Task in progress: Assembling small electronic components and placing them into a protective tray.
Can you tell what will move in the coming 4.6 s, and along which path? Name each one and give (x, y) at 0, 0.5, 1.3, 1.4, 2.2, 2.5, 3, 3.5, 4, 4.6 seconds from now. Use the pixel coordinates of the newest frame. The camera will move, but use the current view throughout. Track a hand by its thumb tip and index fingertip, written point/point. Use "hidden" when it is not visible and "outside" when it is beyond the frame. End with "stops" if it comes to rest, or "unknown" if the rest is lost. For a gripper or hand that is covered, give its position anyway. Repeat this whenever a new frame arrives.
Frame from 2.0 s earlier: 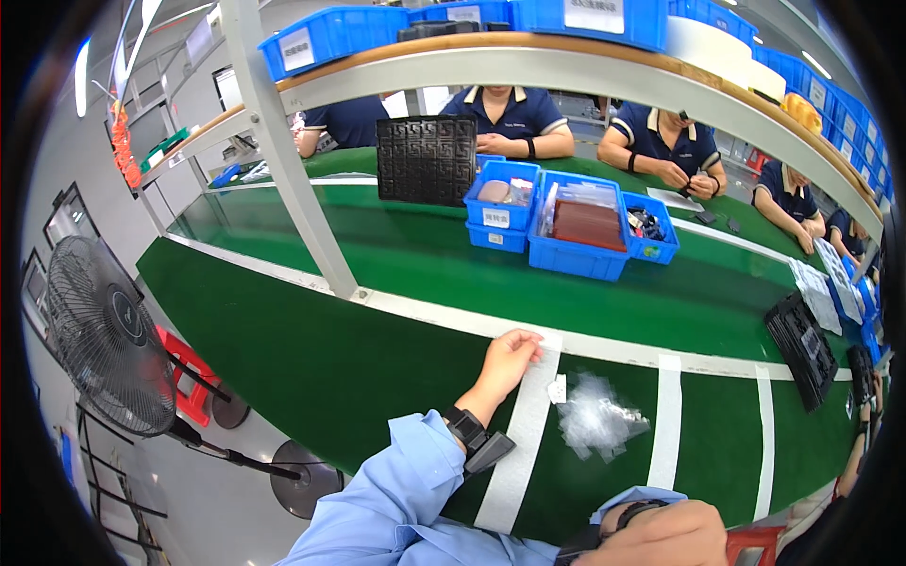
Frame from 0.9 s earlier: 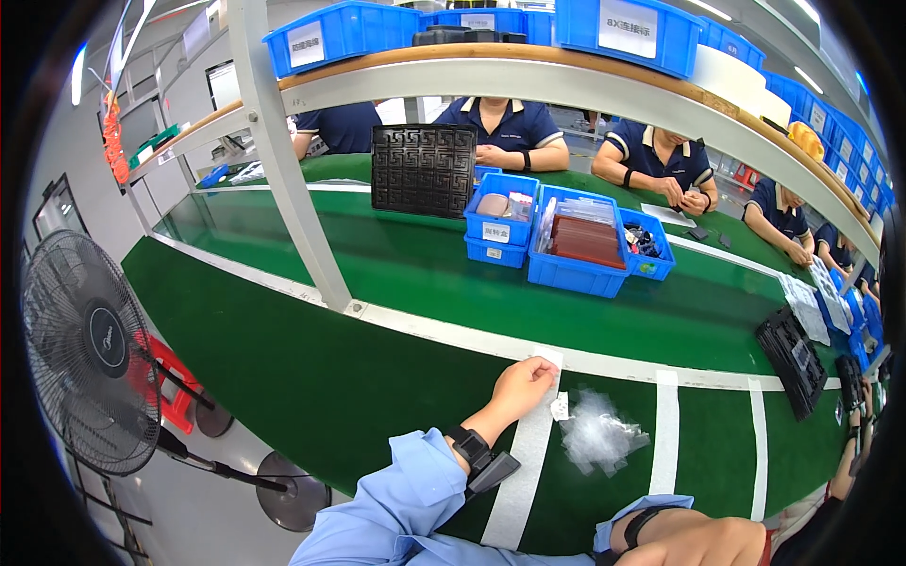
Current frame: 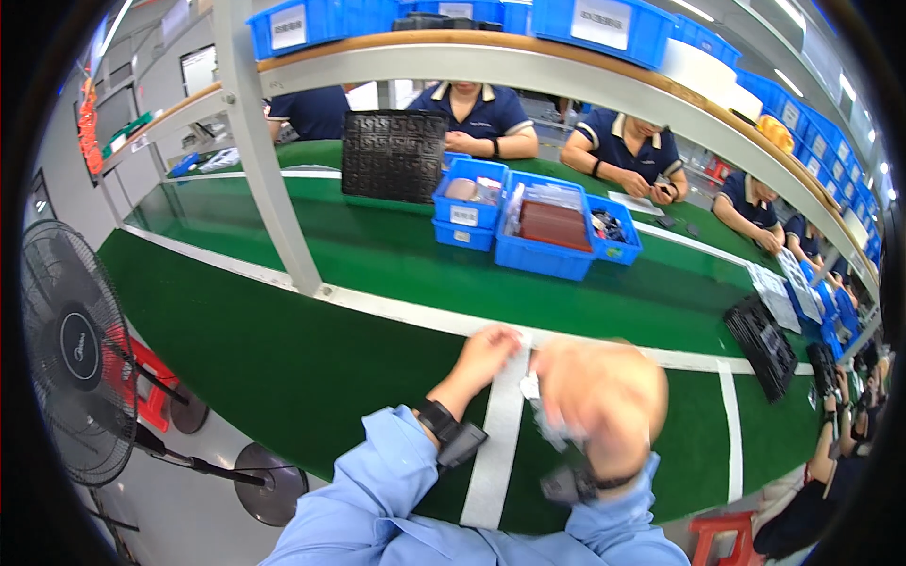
pile of clear plastic film scraps: (552, 427) (552, 427) (571, 434) (569, 431) (553, 400) (557, 412) (575, 423) (559, 414) (557, 413) (561, 403)
left hand: (512, 340)/(519, 338) (510, 324)/(531, 345) (543, 445)/(554, 365) (548, 444)/(557, 366) (559, 421)/(562, 349) (558, 417)/(559, 346) (559, 431)/(558, 345) (547, 416)/(542, 360) (555, 415)/(555, 358) (559, 412)/(548, 335)
right hand: (584, 373)/(593, 403) (522, 353)/(514, 361) (580, 410)/(594, 379) (578, 410)/(593, 378) (569, 374)/(566, 354) (565, 364)/(558, 349) (575, 360)/(570, 340) (556, 399)/(569, 361) (562, 398)/(573, 366) (572, 370)/(573, 357)

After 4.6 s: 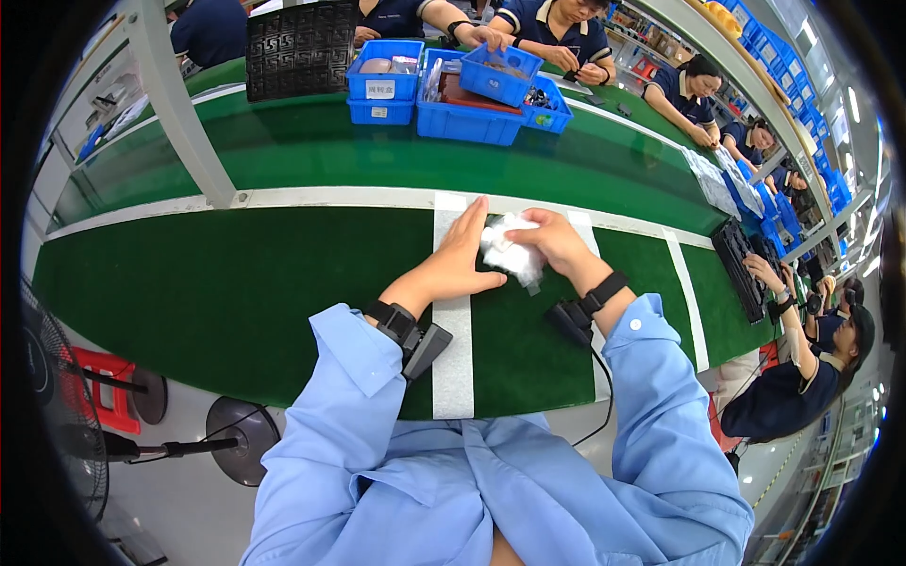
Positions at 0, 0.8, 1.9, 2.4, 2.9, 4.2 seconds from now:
pile of clear plastic film scraps: (512, 250) (626, 196) (650, 235) (559, 71) (505, 80) hidden
left hand: (505, 278)/(479, 197) (514, 275)/(522, 257) (597, 293)/(587, 278) (506, 58)/(486, 54) (499, 68)/(493, 69) (385, 247)/(371, 210)
right hand: (509, 233)/(508, 221) (625, 178)/(618, 171) (655, 218)/(645, 209) (570, 59)/(566, 59) (511, 72)/(506, 65) (566, 255)/(586, 236)

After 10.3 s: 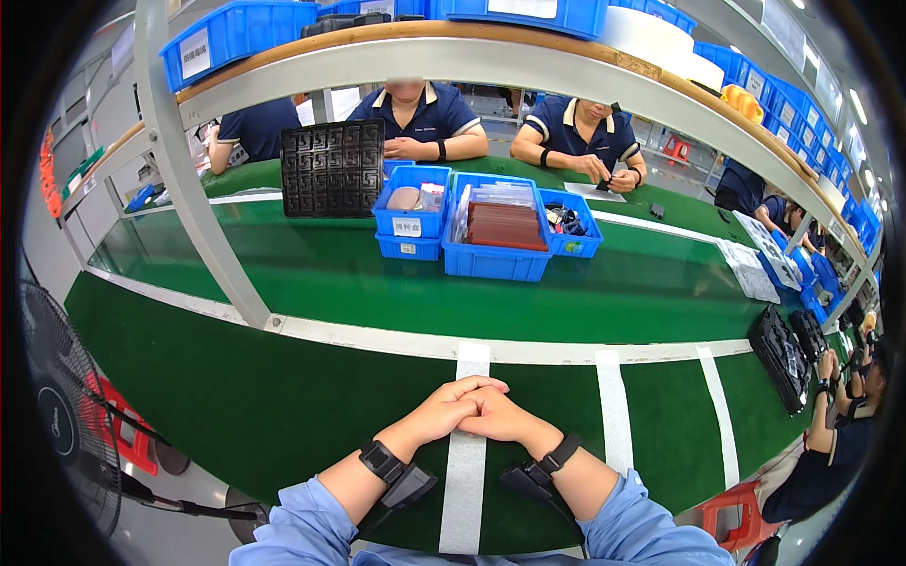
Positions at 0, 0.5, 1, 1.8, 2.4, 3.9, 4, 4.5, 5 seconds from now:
left hand: (477, 406)/(504, 388) (481, 400)/(504, 385) (482, 404)/(503, 388) (478, 405)/(506, 386) (482, 404)/(509, 388) (464, 359)/(490, 355) (453, 346)/(490, 347) (440, 341)/(488, 337) (476, 371)/(499, 362)
right hand: (458, 424)/(455, 421) (458, 421)/(453, 418) (457, 422)/(453, 419) (463, 421)/(461, 420) (465, 421)/(462, 418) (494, 361)/(470, 387) (512, 345)/(468, 362) (558, 339)/(476, 341) (479, 367)/(447, 368)

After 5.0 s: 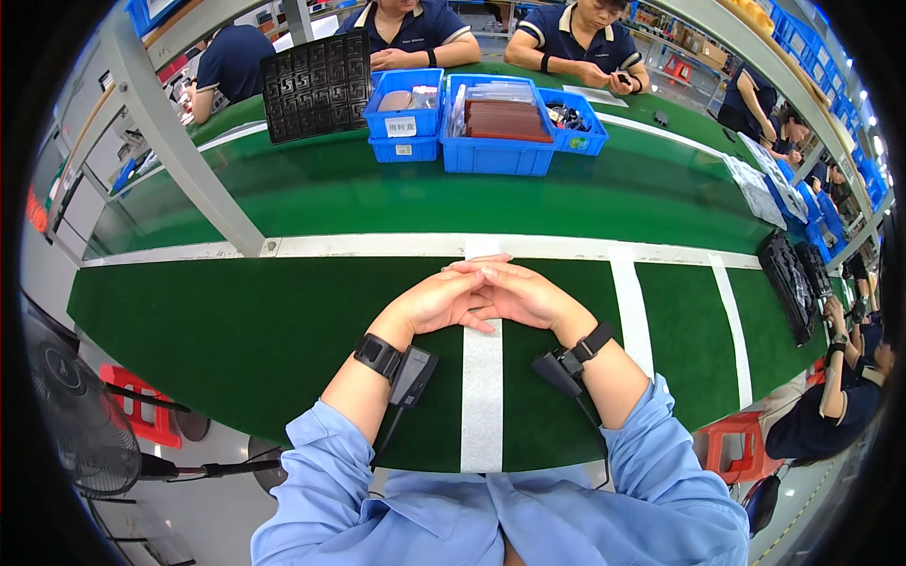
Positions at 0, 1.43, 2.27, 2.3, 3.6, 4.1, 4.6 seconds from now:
left hand: (483, 269)/(506, 259) (490, 294)/(507, 264) (493, 274)/(507, 270) (493, 276)/(506, 271) (489, 286)/(483, 232) (485, 275)/(499, 238) (417, 229)/(480, 223)
right hand: (486, 264)/(452, 269) (492, 263)/(452, 274) (535, 241)/(465, 269) (535, 243)/(465, 271) (538, 254)/(504, 261) (564, 233)/(484, 229) (558, 237)/(514, 227)

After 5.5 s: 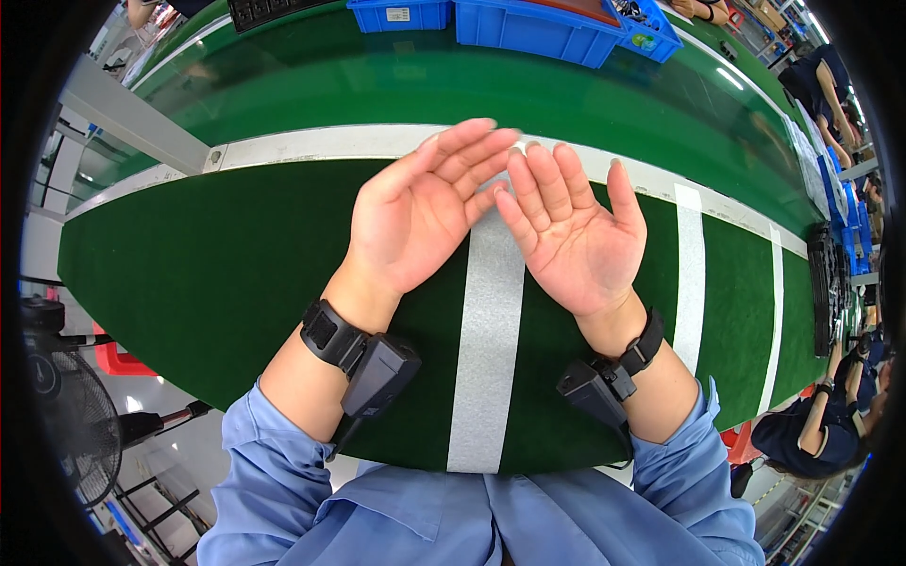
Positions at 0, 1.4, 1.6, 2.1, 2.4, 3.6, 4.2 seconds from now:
left hand: (421, 135)/(491, 119) (503, 176)/(528, 143) (506, 184)/(525, 139) (503, 210)/(536, 150) (509, 216)/(543, 157) (527, 231)/(544, 155) (539, 269)/(548, 170)
right hand: (618, 164)/(557, 140) (535, 212)/(483, 156) (524, 217)/(487, 157) (524, 215)/(518, 195) (529, 212)/(523, 200) (575, 219)/(551, 191) (538, 227)/(526, 231)

